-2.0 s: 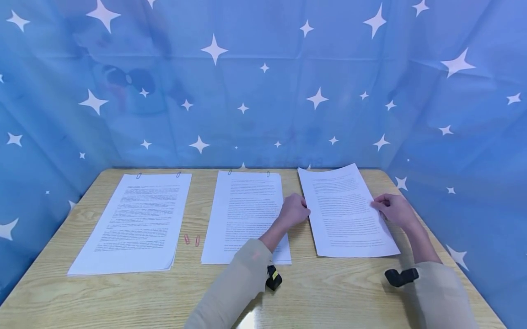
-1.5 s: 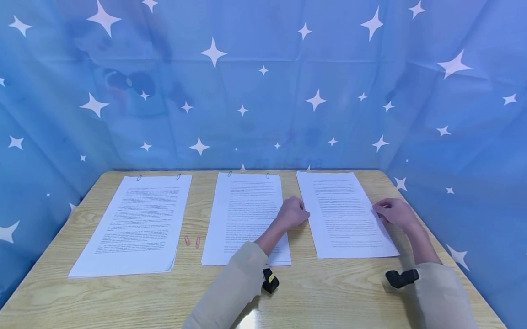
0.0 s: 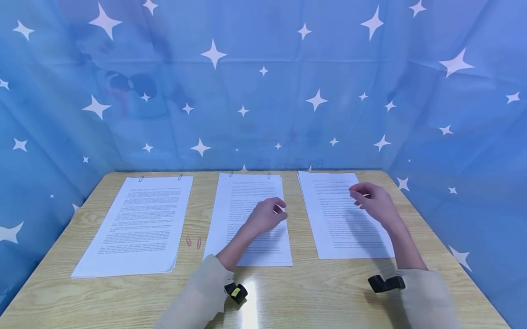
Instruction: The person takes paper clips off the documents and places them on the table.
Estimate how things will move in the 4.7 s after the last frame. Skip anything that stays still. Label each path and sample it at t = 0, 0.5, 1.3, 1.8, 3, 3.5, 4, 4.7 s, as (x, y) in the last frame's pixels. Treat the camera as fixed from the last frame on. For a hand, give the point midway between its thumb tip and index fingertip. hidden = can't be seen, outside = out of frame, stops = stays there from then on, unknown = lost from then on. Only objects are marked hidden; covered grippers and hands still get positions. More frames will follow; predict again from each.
stack of printed pages: (246, 216) (246, 216) (246, 216) (246, 216) (251, 223) (252, 225) (256, 215) (262, 212)
green paper clip: (231, 175) (231, 175) (231, 175) (231, 175) (230, 180) (235, 174) (234, 155) (235, 150)
green paper clip: (269, 176) (269, 176) (269, 176) (269, 176) (270, 180) (271, 184) (283, 161) (292, 153)
left hand: (293, 211) (273, 205) (234, 201) (222, 202) (221, 210) (225, 210) (225, 201) (228, 198)
right hand: (357, 191) (338, 191) (307, 200) (297, 201) (292, 208) (291, 206) (298, 196) (303, 192)

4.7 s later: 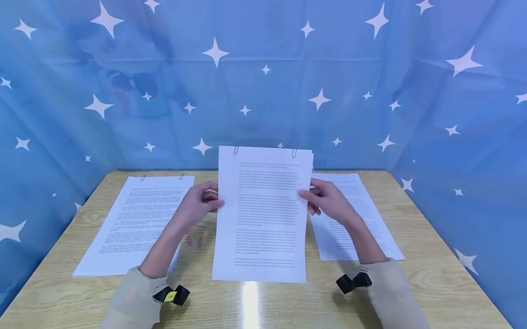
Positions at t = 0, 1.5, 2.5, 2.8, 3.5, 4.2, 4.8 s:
stack of printed pages: (263, 213) (268, 214) (268, 219) stops
green paper clip: (236, 150) (231, 161) (226, 172) (225, 173) (218, 168) (211, 171) (199, 186)
green paper clip: (294, 154) (297, 156) (292, 161) stops
left hand: (229, 199) (234, 166) (235, 169) (233, 169) (222, 163) (217, 166) (204, 178)

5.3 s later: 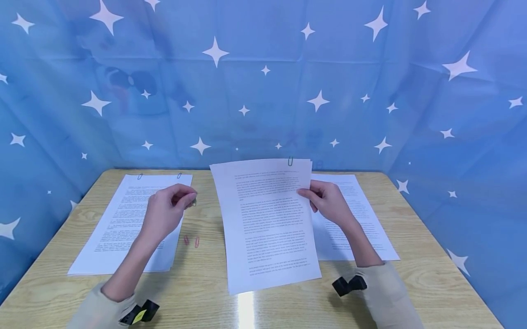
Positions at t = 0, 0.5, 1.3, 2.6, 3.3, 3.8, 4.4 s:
green paper clip: (194, 202) (192, 217) (186, 239) (184, 254) stops
left hand: (201, 196) (198, 212) (192, 234) (191, 254) (192, 235) (203, 219) (224, 201)

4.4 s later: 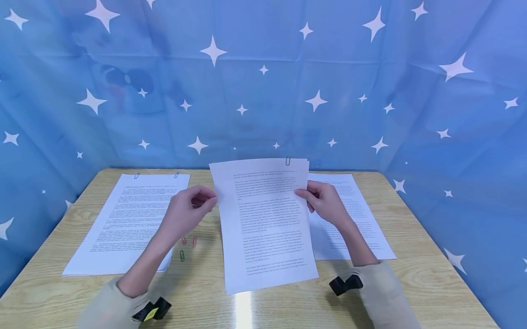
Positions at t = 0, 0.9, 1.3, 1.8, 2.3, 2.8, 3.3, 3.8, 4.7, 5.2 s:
green paper clip: (287, 161) (283, 164) (281, 166) (278, 169) (279, 168) (278, 174) (276, 174) (276, 171) (240, 184) (223, 199)
left hand: (222, 201) (246, 176) (261, 172) (275, 168) (283, 167) (285, 172) (284, 172) (282, 169) (246, 180) (229, 194)

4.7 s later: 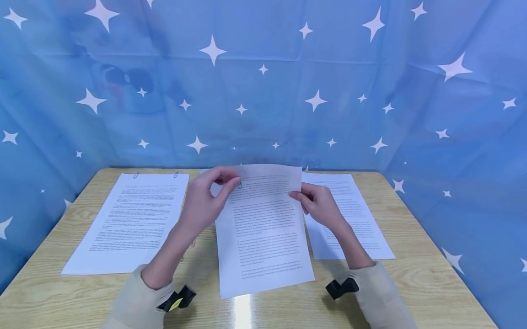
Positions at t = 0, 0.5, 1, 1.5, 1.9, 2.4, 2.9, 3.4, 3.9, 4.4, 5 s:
green paper clip: (240, 184) (222, 198) (208, 209) (200, 223) (197, 237) (194, 248) (191, 254) stops
left hand: (246, 179) (228, 193) (214, 204) (205, 219) (202, 232) (200, 245) (199, 250) (197, 245) (199, 230) (208, 212) (227, 201)

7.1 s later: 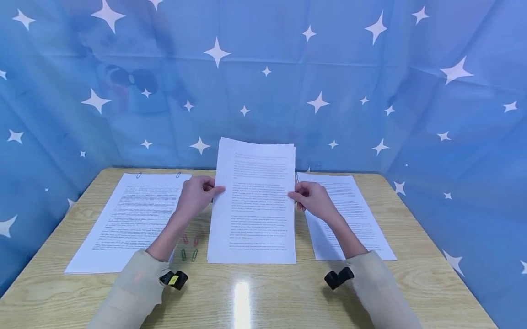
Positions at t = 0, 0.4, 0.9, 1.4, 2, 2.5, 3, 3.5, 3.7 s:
stack of printed pages: (254, 202) (253, 206) (252, 212) stops
left hand: (228, 189) (229, 191) (228, 195) (226, 199) (221, 199) (209, 197) (192, 200) (173, 203) (163, 204)
right hand: (297, 197) (294, 197) (290, 201) (289, 204) (294, 202) (291, 198) (275, 198) (255, 203) (246, 205)

